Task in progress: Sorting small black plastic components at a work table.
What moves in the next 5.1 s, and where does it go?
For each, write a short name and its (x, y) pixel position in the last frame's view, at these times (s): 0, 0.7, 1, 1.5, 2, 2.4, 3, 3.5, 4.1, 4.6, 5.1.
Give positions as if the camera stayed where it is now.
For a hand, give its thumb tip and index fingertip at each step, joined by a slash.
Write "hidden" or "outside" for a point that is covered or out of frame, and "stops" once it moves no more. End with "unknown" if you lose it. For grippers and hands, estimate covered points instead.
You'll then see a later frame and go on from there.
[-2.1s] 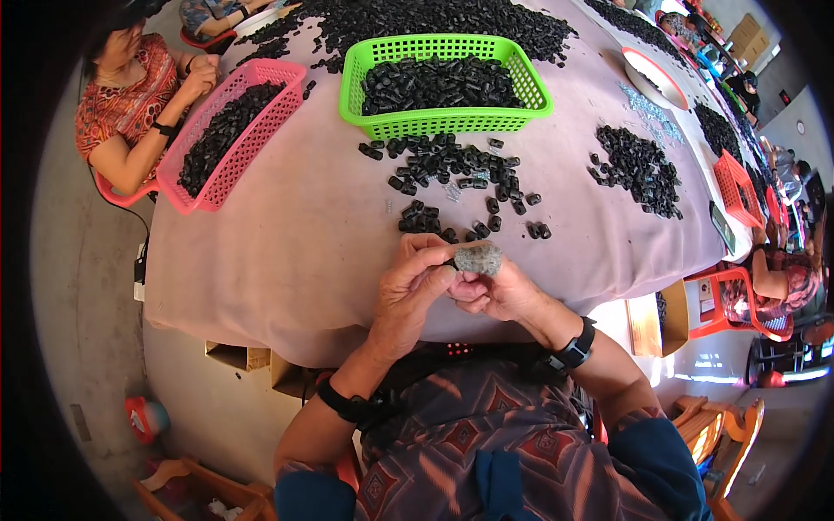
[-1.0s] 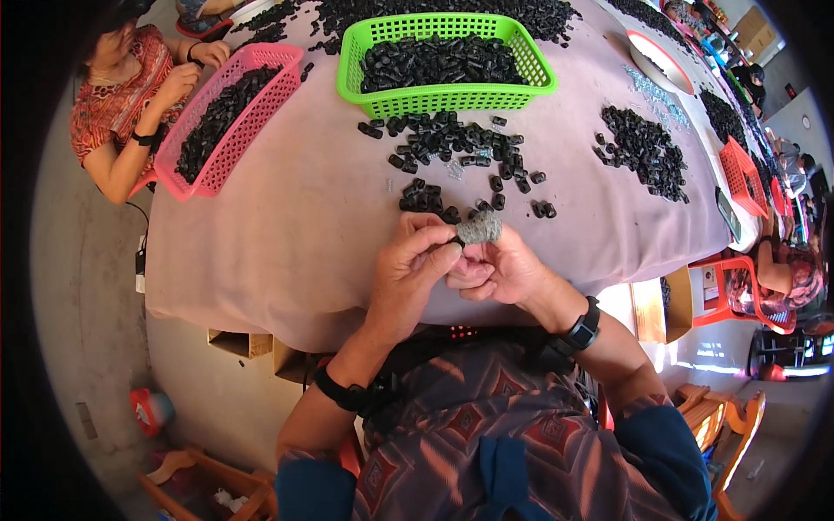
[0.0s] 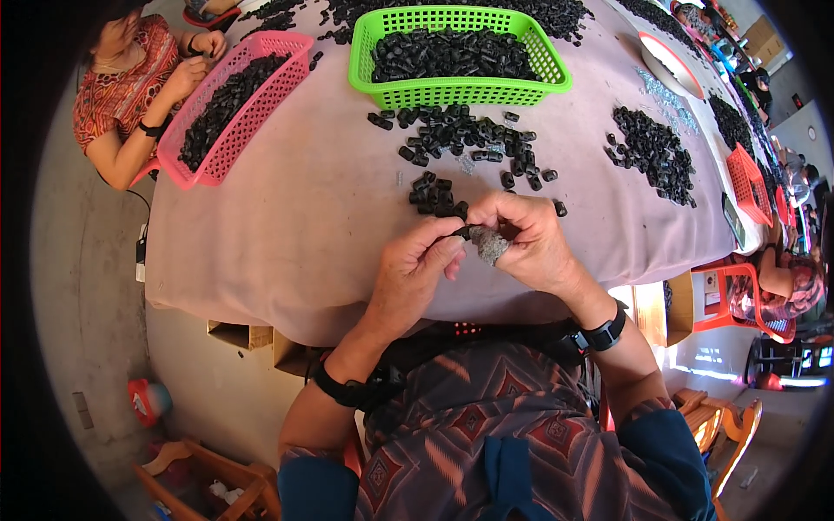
small black plastic clip: (464, 232) (459, 233) (457, 233) (465, 244) (471, 251) hidden hidden hidden hidden hidden hidden
left hand: (457, 241)/(466, 227) (453, 241)/(456, 222) (454, 242)/(459, 230) (468, 257)/(474, 234) (459, 252)/(466, 212) (413, 218)/(421, 204) (425, 221)/(431, 206) (438, 228)/(441, 213) (429, 223)/(434, 204) (437, 221)/(442, 209) (445, 227)/(451, 211)
right hand: (474, 235)/(479, 222) (471, 235)/(475, 232) (479, 236)/(473, 226) (474, 238)/(452, 255) (479, 227)/(479, 263) (539, 111)/(538, 150) (531, 176)/(512, 165) (523, 185)/(513, 172) (483, 214)/(465, 198) (483, 182)/(464, 166) (466, 201)/(453, 195)

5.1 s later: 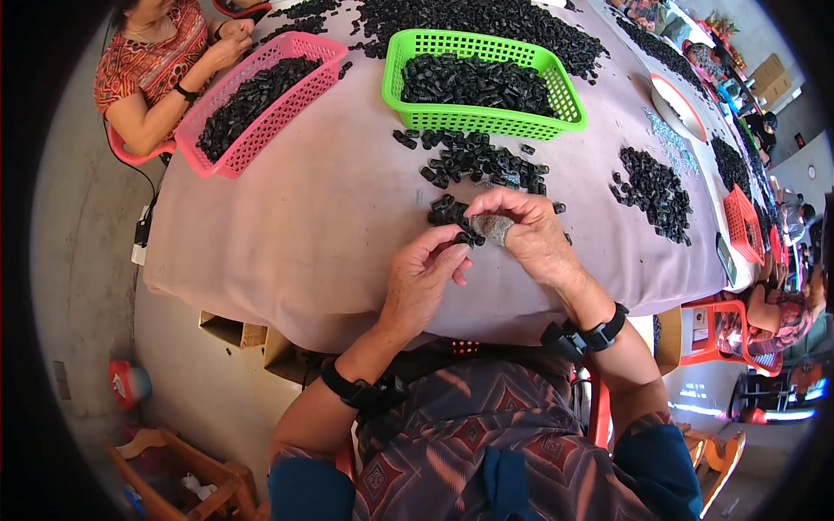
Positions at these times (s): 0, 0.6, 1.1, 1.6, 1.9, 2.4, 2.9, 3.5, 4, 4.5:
small black plastic clip: (463, 238) (460, 239) (458, 240) (463, 243) (459, 242) (455, 237) (444, 228) (442, 226) (453, 235) (469, 245)
left hand: (461, 247)/(466, 233) (459, 249)/(463, 234) (458, 249)/(458, 233) (445, 241)/(457, 229) (447, 242)/(455, 230) (452, 246)/(453, 228) (443, 239)/(446, 220) (436, 234)/(441, 219) (448, 242)/(453, 227) (465, 255)/(472, 240)
right hand: (483, 225)/(472, 218) (476, 241)/(471, 230) (485, 252)/(469, 231) (494, 270)/(456, 229) (489, 280)/(452, 222) (482, 289)/(452, 223) (480, 271)/(470, 207) (507, 253)/(488, 235) (496, 250)/(485, 231) (493, 249)/(478, 231)

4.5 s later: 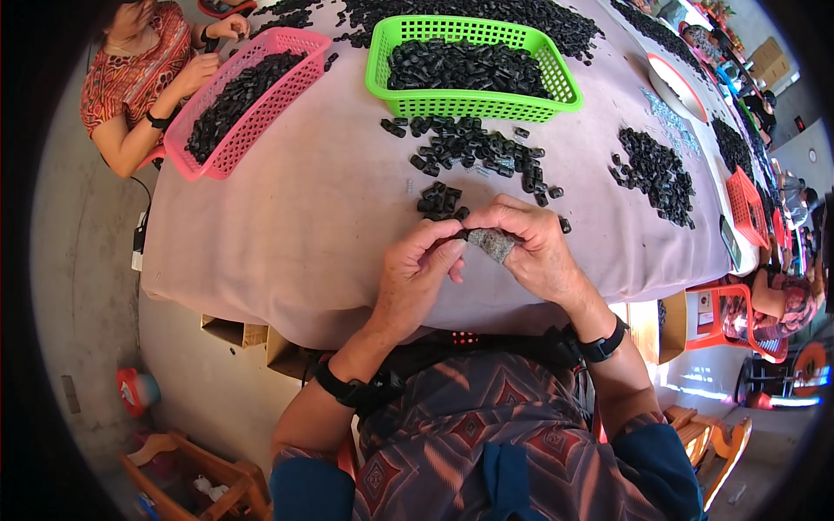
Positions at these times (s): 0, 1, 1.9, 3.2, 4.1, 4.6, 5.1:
small black plastic clip: (461, 234) (470, 248) (483, 264) hidden hidden hidden hidden
left hand: (458, 245)/(464, 229) (463, 256)/(470, 242) (481, 272)/(482, 258) (415, 227)/(416, 204) (436, 233)/(436, 213) (434, 233)/(441, 217) (444, 234)/(454, 225)
right hand: (487, 237)/(470, 220) (493, 251)/(484, 239) (504, 260)/(498, 264) (534, 52)/(538, 101) (478, 202)/(473, 183) (460, 260)/(455, 237) (505, 181)/(490, 170)

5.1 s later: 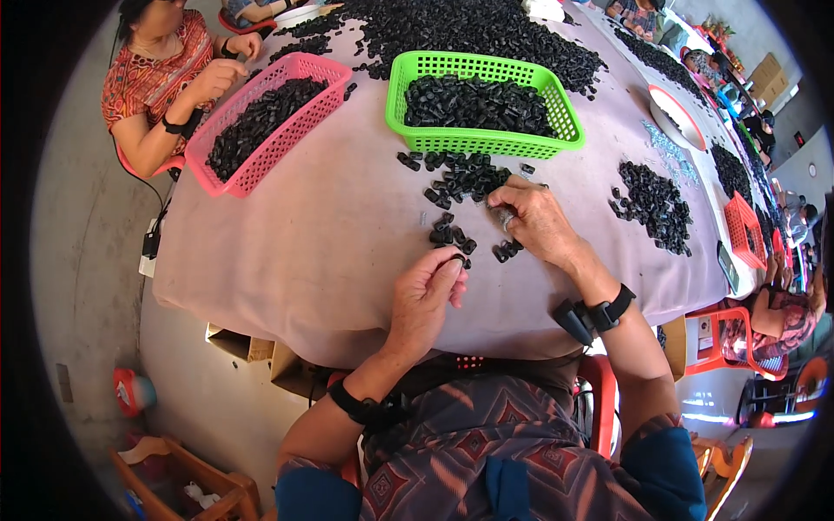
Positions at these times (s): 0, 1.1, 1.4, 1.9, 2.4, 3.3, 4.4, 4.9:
small black plastic clip: (459, 259) (462, 260) (462, 263) (462, 267) (464, 264) (461, 264) (428, 241) (463, 255)
left hand: (454, 263)/(463, 255) (460, 269)/(462, 254) (460, 269)/(462, 256) (460, 273)/(464, 261) (460, 274)/(463, 259) (460, 269)/(466, 260) (424, 248)/(429, 236) (457, 264)/(464, 252)
right hand: (511, 215)/(497, 204) (487, 266)/(475, 253) (488, 275)/(469, 254) (484, 286)/(469, 260) (483, 279)/(473, 245) (482, 286)/(465, 247) (470, 223)/(456, 214) (497, 260)/(474, 245)

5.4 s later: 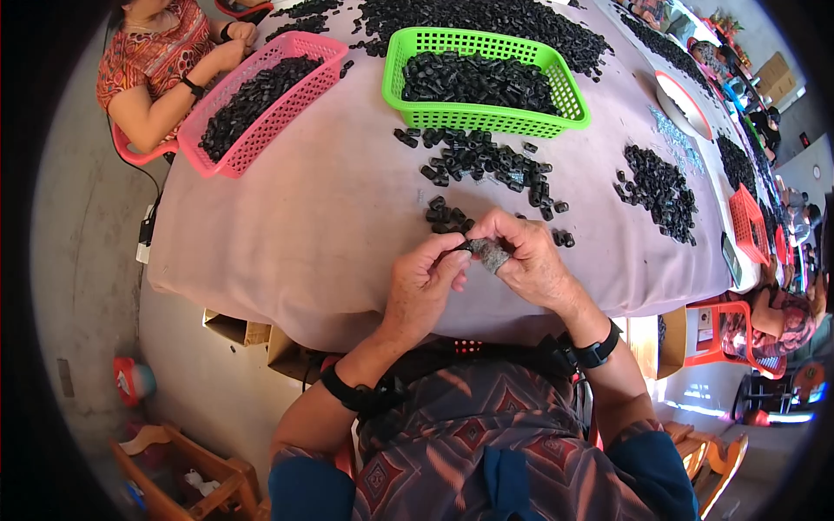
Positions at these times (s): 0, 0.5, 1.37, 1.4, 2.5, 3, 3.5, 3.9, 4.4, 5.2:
small black plastic clip: (465, 246) (463, 246) (482, 273) (485, 272) hidden hidden hidden hidden hidden hidden
small black plastic clip: hidden hidden hidden hidden hidden (477, 253) (465, 244) (464, 241) (464, 241) (463, 251)
left hand: (462, 255)/(467, 242) (458, 254)/(460, 237) (484, 281)/(492, 251) (483, 278)/(490, 244) (469, 263)/(474, 245) (477, 263)/(480, 248) (464, 253)/(473, 241) (462, 251)/(470, 237) (464, 252)/(468, 239) (459, 258)/(464, 246)
right hand: (483, 248)/(481, 235) (491, 256)/(479, 241) (487, 269)/(478, 289) (489, 264)/(487, 289) (535, 235)/(520, 212) (502, 231)/(493, 217) (492, 182)/(497, 179) (489, 229)/(476, 219) (480, 243)/(474, 228) (481, 264)/(477, 245)

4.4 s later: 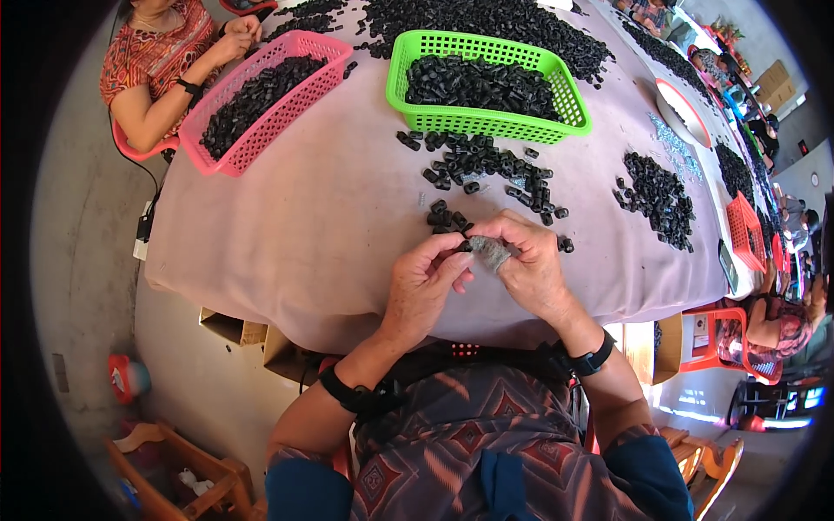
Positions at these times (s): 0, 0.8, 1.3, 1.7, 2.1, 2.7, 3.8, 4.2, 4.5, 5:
small black plastic clip: (465, 245) (464, 255) (466, 252) (424, 219) (386, 205) (394, 208) (400, 213) (404, 214) stops
handful of black plastic pieces: (447, 219) (447, 219) (447, 219) (447, 219) (447, 219) (447, 231) (478, 251) (530, 210) (561, 186) (539, 168)
left hand: (465, 256)/(469, 243) (460, 262)/(465, 250) (463, 261)/(467, 247) (419, 229)/(426, 212) (381, 214)/(389, 199) (391, 216)/(397, 201) (397, 220)/(402, 207) (399, 222)/(406, 208) stops
right hand: (482, 247)/(475, 233) (482, 269)/(478, 250) (491, 269)/(478, 249) (498, 253)/(484, 213) (500, 231)/(482, 211) (485, 249)/(457, 226) (465, 284)/(453, 246) (527, 225)/(524, 206) (556, 213)/(557, 200) (543, 180)/(540, 160)

